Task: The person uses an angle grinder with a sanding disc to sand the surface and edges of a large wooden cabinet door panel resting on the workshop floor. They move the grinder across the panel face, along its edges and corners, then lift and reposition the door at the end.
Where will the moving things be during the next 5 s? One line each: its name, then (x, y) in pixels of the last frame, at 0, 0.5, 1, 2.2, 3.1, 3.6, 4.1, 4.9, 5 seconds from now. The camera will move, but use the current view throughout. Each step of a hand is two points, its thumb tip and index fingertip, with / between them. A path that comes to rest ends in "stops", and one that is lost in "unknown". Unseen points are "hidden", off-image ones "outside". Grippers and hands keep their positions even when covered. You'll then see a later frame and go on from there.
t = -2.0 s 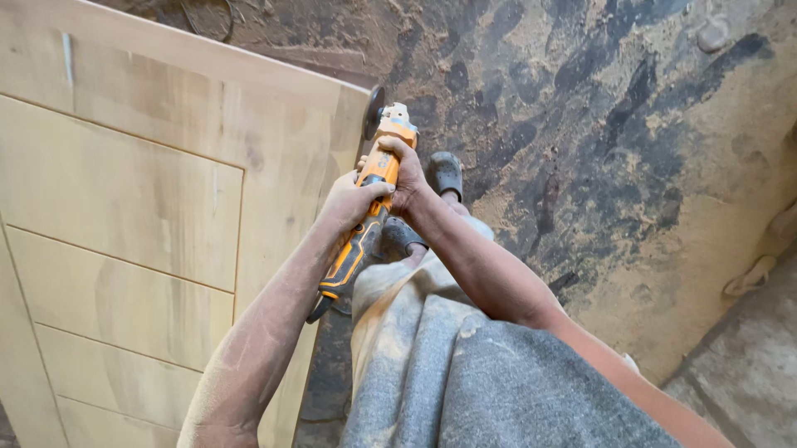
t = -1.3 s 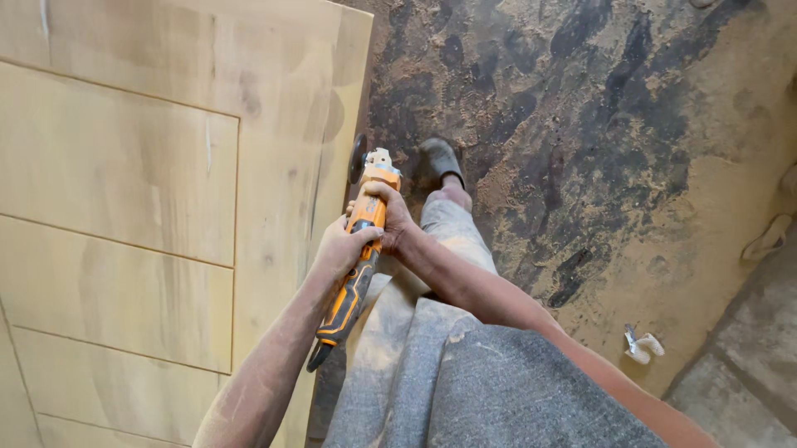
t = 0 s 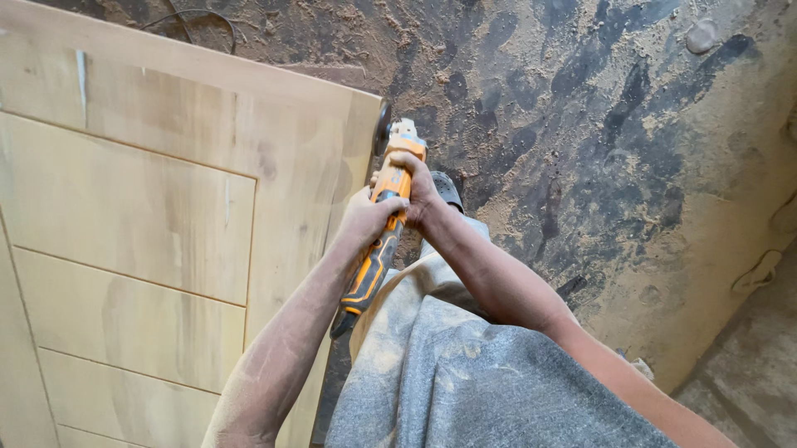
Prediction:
orange angle grinder with sanding disc: (386, 209) (367, 300) (361, 326) (367, 312) (351, 359) (362, 323) (350, 352) (332, 447) outside
left hand: (403, 201)/(395, 195) (381, 296)/(373, 286) (376, 324)/(367, 311) (379, 314)/(371, 301) (362, 366)/(360, 352) (371, 331)/(368, 319) (360, 362)/(358, 349) outside/(339, 440) outside
right hand: (392, 156)/(380, 164) (372, 253)/(363, 256) (368, 279)/(358, 281) (373, 268)/(364, 269) (359, 315)/(350, 316) (367, 281)/(360, 278) (355, 311)/(348, 309) (337, 405)/(330, 403) (335, 418)/(328, 417)

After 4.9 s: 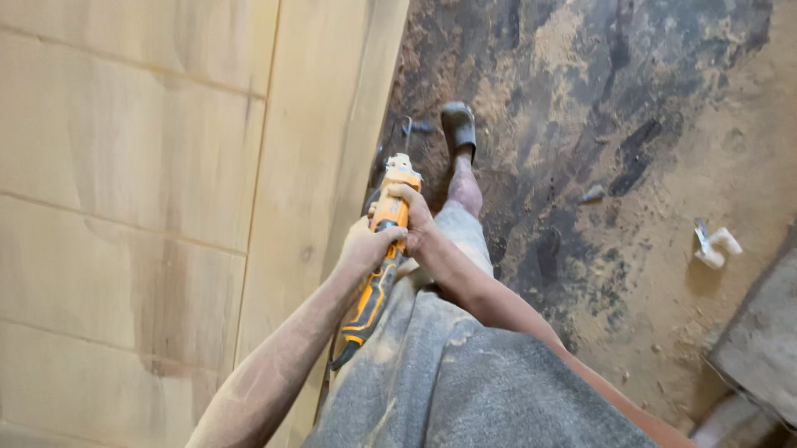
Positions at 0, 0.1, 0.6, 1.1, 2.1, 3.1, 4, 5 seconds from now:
orange angle grinder with sanding disc: (385, 240) (382, 258) (382, 207) (396, 189) (375, 255) (361, 341) (356, 393) outside
left hand: (404, 229)/(396, 222) (397, 251)/(390, 242) (402, 197)/(395, 195) (415, 177)/(405, 170) (394, 248)/(387, 241) (375, 345)/(368, 331) (366, 397)/(356, 377) outside
right hand: (390, 185)/(378, 193) (386, 207)/(374, 215) (391, 154)/(380, 162) (403, 135)/(391, 144) (384, 205)/(373, 213) (367, 294)/(360, 294) (357, 354)/(349, 352) (337, 427)/(328, 429)

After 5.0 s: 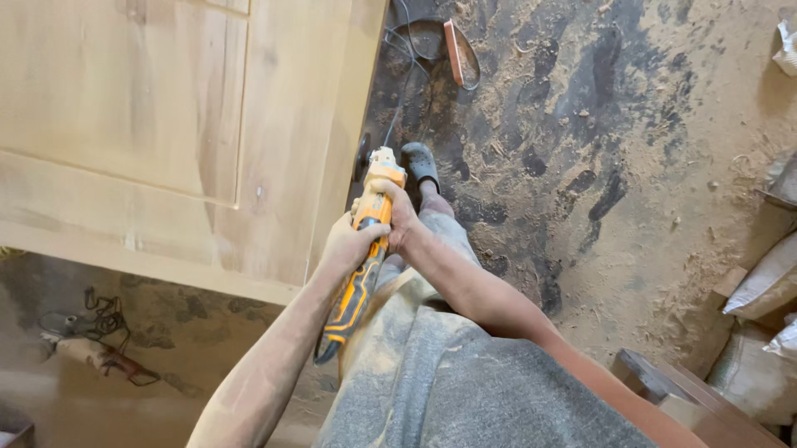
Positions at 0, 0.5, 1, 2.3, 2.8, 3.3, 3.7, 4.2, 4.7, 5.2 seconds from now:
orange angle grinder with sanding disc: (367, 234) (373, 213) (354, 314) (347, 253) (340, 304) (394, 224) (447, 238) (422, 266) (394, 280) (391, 252)
left hand: (386, 229)/(377, 218) (390, 208)/(381, 198) (368, 316)/(359, 298) (363, 256)/(360, 249) (358, 302)/(354, 293) (412, 242)/(396, 219) (469, 268)/(443, 245) (437, 275)/(429, 255) (389, 293)/(395, 271) (383, 263)/(389, 241)
right hand: (373, 185)/(361, 194) (379, 163)/(367, 170) (359, 270)/(350, 271) (356, 206)/(344, 213) (347, 255)/(336, 262) (399, 181)/(393, 184) (433, 219)/(435, 208) (406, 273)/(398, 259) (385, 305)/(376, 288) (381, 275)/(373, 259)

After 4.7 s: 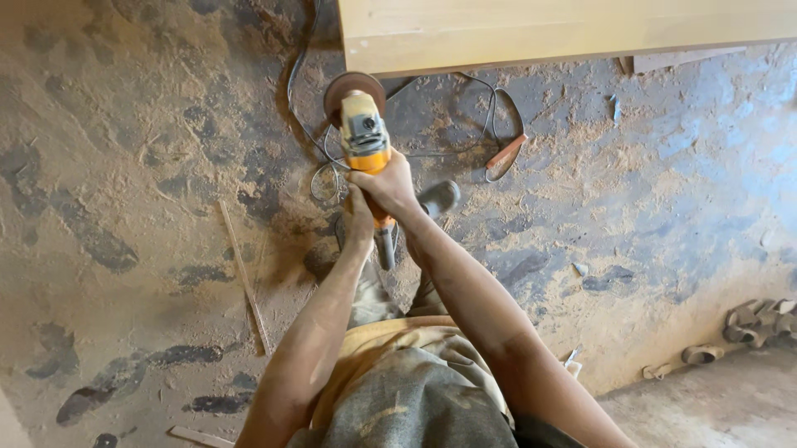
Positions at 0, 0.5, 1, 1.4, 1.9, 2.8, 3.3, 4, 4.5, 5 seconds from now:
orange angle grinder with sanding disc: (372, 174) (408, 157) (512, 143) (606, 134) (708, 117) outside outside outside outside outside
left hand: (350, 176)/(363, 175) (389, 154)/(400, 154) (491, 140)/(489, 144) (591, 125)/(585, 135) (696, 114)/(683, 127) outside outside outside outside outside
right hand: (351, 174)/(360, 156) (391, 153)/(399, 139) (511, 134)/(516, 120) (613, 121)/(614, 111) (718, 103)/(717, 96) outside outside outside outside outside

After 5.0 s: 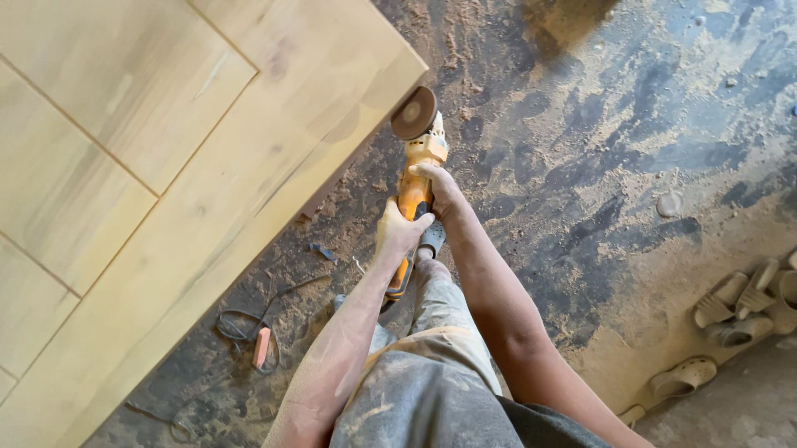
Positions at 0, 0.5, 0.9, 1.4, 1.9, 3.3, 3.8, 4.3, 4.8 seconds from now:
orange angle grinder with sanding disc: (413, 199) (370, 245) (313, 299) (266, 346) (222, 386) outside outside outside outside
left hand: (431, 217)/(402, 201) (385, 266)/(360, 248) (324, 320)/(305, 301) (271, 370)/(256, 347) (228, 405)/(215, 382) outside outside outside outside
right hand: (414, 169)/(406, 168) (371, 218)/(365, 214) (315, 269)/(312, 262) (266, 317)/(264, 308) (216, 359)/(215, 352) outside outside outside outside

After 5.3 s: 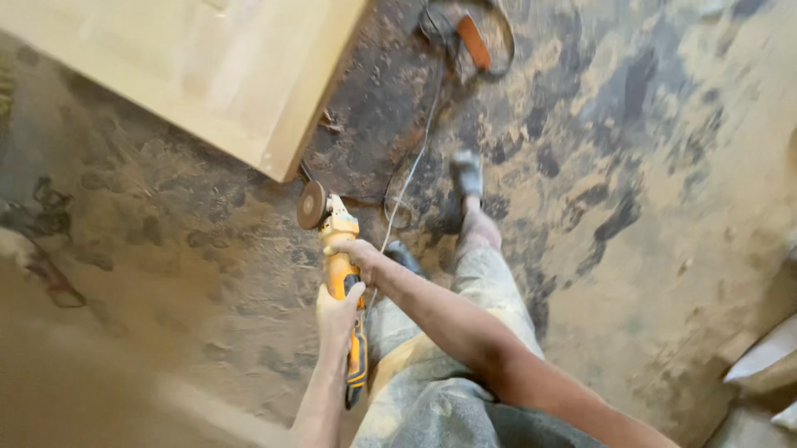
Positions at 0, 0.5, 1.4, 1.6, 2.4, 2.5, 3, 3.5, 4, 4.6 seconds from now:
orange angle grinder with sanding disc: (342, 280) (398, 157) (403, 109) (383, 150) (325, 296) (330, 293) (436, 207) (509, 164) (484, 176) (450, 182)
left hand: (362, 283)/(348, 282) (420, 163)/(402, 162) (429, 108)/(407, 113) (406, 152)/(383, 155) (344, 298)/(332, 296) (347, 299)/(337, 295) (415, 226)/(413, 224) outside outside (391, 156)/(377, 159)
right hand: (324, 247)/(323, 248) (386, 128)/(381, 132) (390, 79)/(384, 88) (370, 119)/(365, 125) (307, 262)/(307, 264) (313, 260)/(315, 260) (443, 184)/(437, 179) (517, 145)/(513, 140) (488, 154)/(481, 152) (458, 153)/(448, 154)

